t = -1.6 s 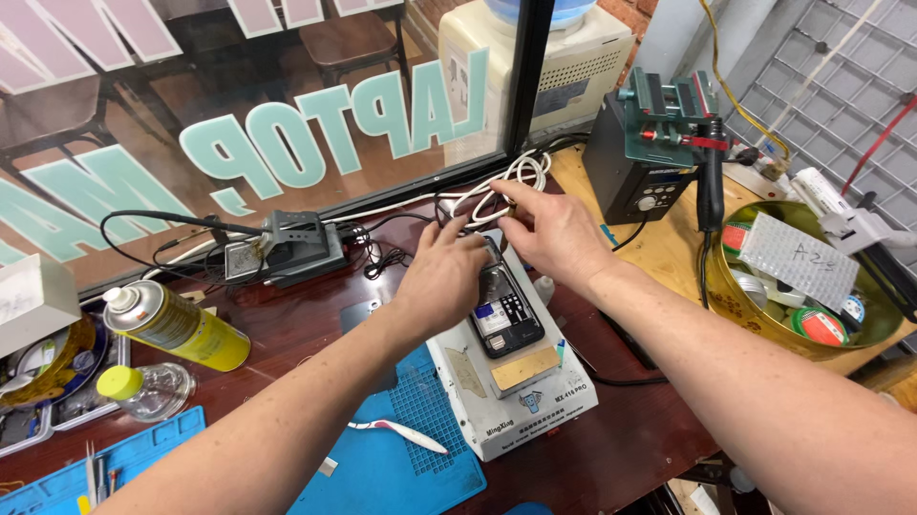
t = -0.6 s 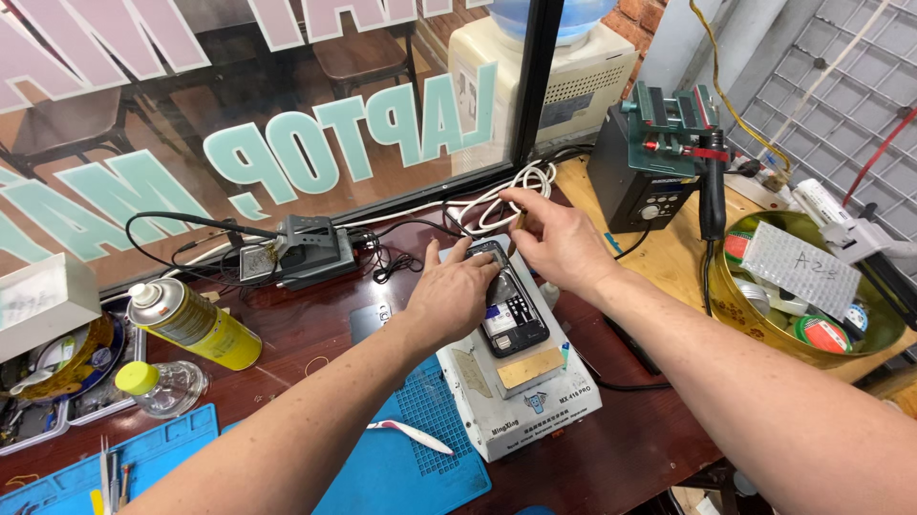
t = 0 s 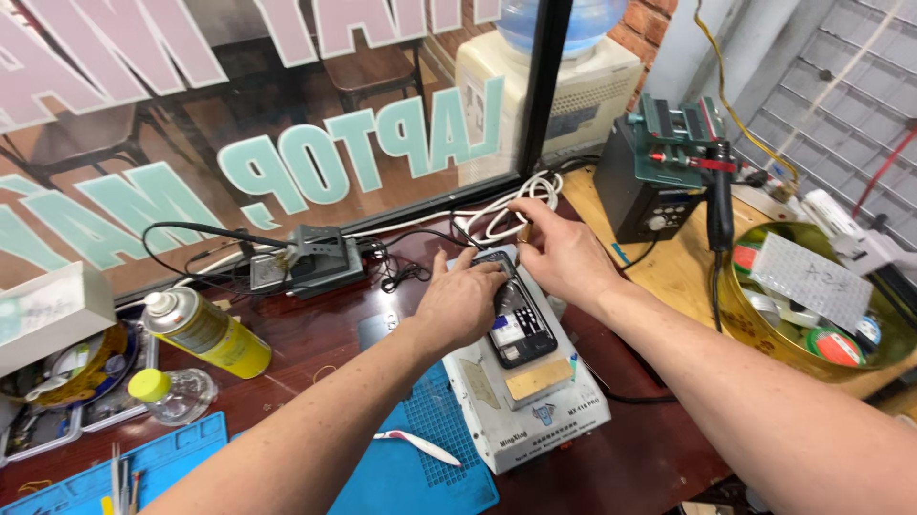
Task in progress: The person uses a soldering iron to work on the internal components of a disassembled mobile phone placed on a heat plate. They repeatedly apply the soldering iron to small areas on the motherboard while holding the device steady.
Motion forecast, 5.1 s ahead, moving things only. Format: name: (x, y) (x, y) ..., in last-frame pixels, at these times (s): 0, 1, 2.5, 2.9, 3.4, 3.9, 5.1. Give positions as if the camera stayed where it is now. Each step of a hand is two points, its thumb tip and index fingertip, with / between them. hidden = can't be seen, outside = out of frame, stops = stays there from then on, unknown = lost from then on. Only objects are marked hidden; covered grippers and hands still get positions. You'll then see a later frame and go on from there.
gold precision screwdriver: (523, 235) (523, 238) (544, 253) (545, 250) (524, 238) (503, 232) (485, 231)
left hand: (484, 302)/(503, 279) (486, 305)/(503, 287) (446, 306)/(449, 302) (443, 309)/(440, 312) (445, 281)/(440, 274) (448, 270)/(456, 265) (449, 260)/(452, 253)
right hand: (521, 246)/(512, 209) (514, 251)/(511, 209) (541, 245)/(540, 253) (542, 243)/(540, 249) (518, 237)/(549, 192) (497, 231)/(515, 188) (480, 234)/(489, 199)

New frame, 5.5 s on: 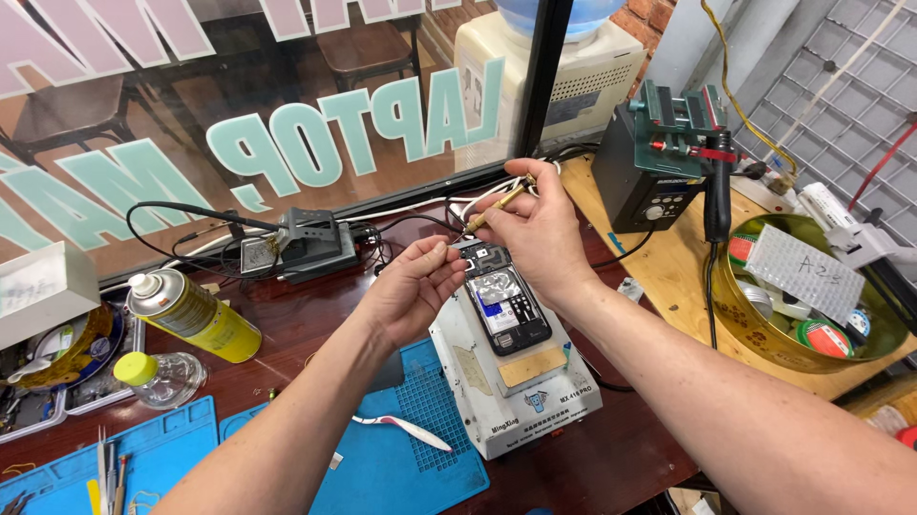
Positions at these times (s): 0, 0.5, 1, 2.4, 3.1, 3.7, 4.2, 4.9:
gold precision screwdriver: (496, 207) (496, 212) (484, 228) (479, 228) (468, 233) stops
left hand: (438, 242)/(445, 242) (442, 246)/(448, 244) (443, 284)/(461, 250) (457, 288)/(443, 264) (475, 294)/(450, 266) stops
right hand: (490, 208)/(506, 171) (487, 213)/(503, 175) (480, 237)/(471, 207) (474, 233)/(467, 214) (471, 248)/(462, 226) (477, 244)/(473, 225) (478, 247)/(482, 228) (477, 249)/(467, 227)

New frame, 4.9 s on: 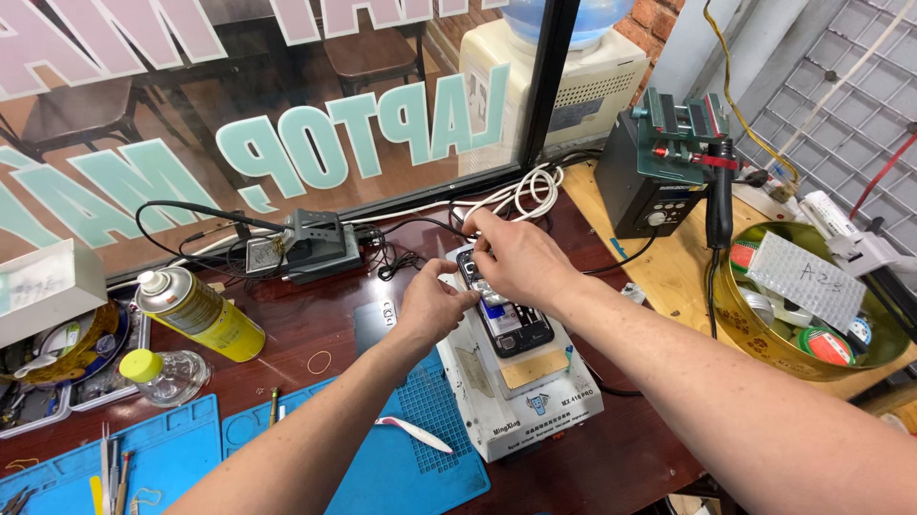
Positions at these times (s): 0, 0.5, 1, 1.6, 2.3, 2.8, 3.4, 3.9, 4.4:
gold precision screwdriver: (477, 240) (519, 228) (561, 259) (555, 260) (555, 253) (515, 237) (514, 244) (496, 229) (484, 224)
left hand: (477, 298)/(455, 271) (440, 302)/(439, 295) (443, 304)/(448, 298) (446, 303)/(447, 305) (443, 294)/(433, 282) (454, 272)/(456, 265) (460, 279)/(460, 271) (451, 264)/(452, 240) (436, 260)/(455, 218)
right hand: (481, 253)/(472, 231) (509, 229)/(535, 190) (564, 249)/(587, 219) (548, 253)/(581, 225) (548, 246)/(575, 222) (510, 231)/(525, 198) (508, 238)/(521, 204) (486, 230)/(493, 212) (483, 222)/(485, 205)

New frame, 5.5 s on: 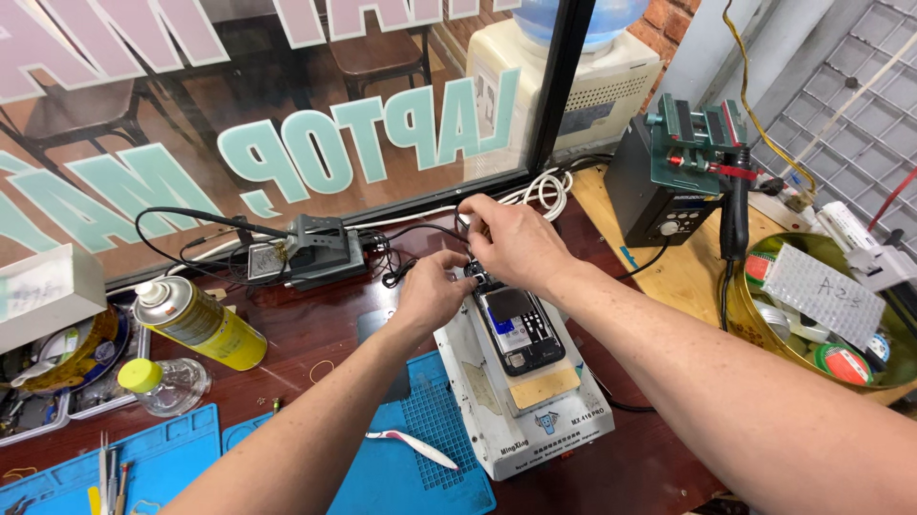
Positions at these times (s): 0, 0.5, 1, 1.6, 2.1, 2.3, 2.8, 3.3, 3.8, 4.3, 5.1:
gold precision screwdriver: (471, 232) (468, 231) (472, 232) (471, 235) (472, 234) (476, 231) (470, 232) (481, 232) (481, 237) (560, 276) (560, 285)
left hand: (473, 284)/(462, 263) (474, 287)/(463, 264) (474, 287)/(462, 265) (475, 287)/(462, 265) (474, 287)/(462, 264) (475, 287)/(462, 263) (471, 284)/(460, 261) (472, 285)/(462, 263) (470, 283)/(460, 263) (438, 308)/(439, 304) (449, 315)/(457, 300)
right hand: (473, 233)/(465, 210) (472, 238)/(471, 224) (475, 243)/(473, 224) (473, 241)/(462, 219) (470, 250)/(467, 221) (482, 247)/(477, 216) (474, 239)/(467, 212) (479, 240)/(481, 219) (479, 241)/(477, 214) (565, 267)/(584, 229) (562, 281)/(579, 237)

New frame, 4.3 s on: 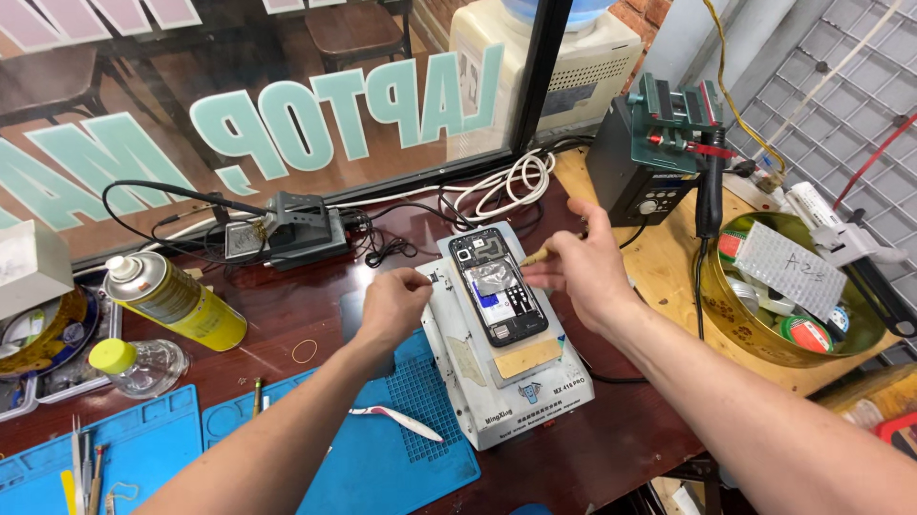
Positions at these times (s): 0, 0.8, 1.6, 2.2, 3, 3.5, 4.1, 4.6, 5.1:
gold precision screwdriver: (547, 252) (548, 261) (544, 262) (541, 261) (529, 235) (515, 233) (513, 248) stops
left hand: (427, 287)/(427, 283) (438, 293)/(445, 279) (451, 300)/(453, 297) (447, 284)/(443, 277) (443, 262)/(445, 253) (447, 253)/(458, 240) (459, 272)/(464, 261) (453, 265)/(461, 254) (453, 267)/(461, 255)
right hand: (553, 243)/(570, 206) (550, 256)/(566, 214) (550, 255)/(566, 216) (547, 251)/(565, 213) (524, 231)/(554, 177) (510, 226)/(539, 170) (507, 249)/(515, 190) (512, 240)/(525, 187) (511, 242)/(523, 188)

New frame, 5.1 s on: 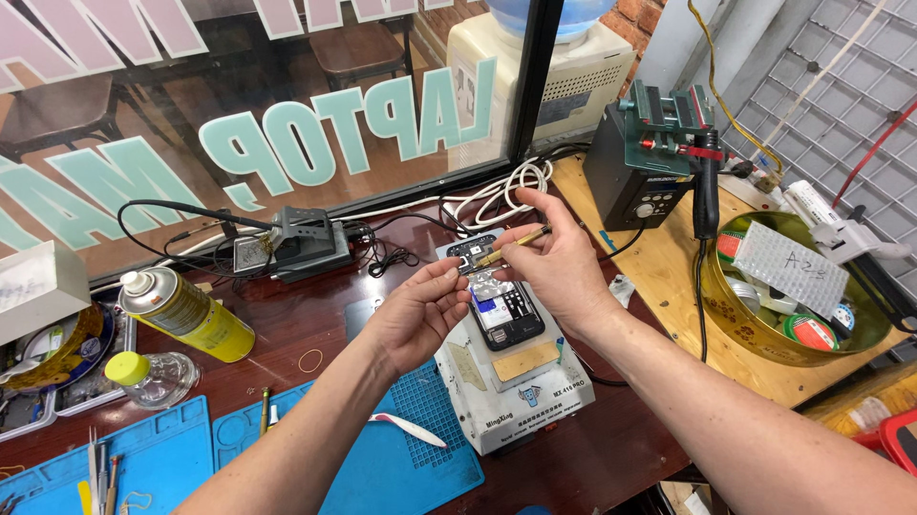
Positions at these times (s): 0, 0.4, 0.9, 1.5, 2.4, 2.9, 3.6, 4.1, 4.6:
gold precision screwdriver: (509, 249) (511, 246) (508, 207) (496, 201) (485, 210) (482, 211) (476, 212) (482, 213) (485, 213)
left hand: (451, 272)/(459, 261) (457, 272)/(462, 262) (473, 242)/(481, 211) (452, 254)/(494, 193) (463, 261)/(473, 221) (497, 301)/(484, 277) (490, 300)/(485, 279) stops
right hand: (506, 246)/(517, 194) (505, 244)/(510, 201) (504, 209)/(500, 172) (496, 205)/(484, 171) (488, 208)/(479, 191) (484, 217)/(477, 209) (486, 212)/(474, 210) (489, 216)/(485, 206) (491, 217)/(478, 193)

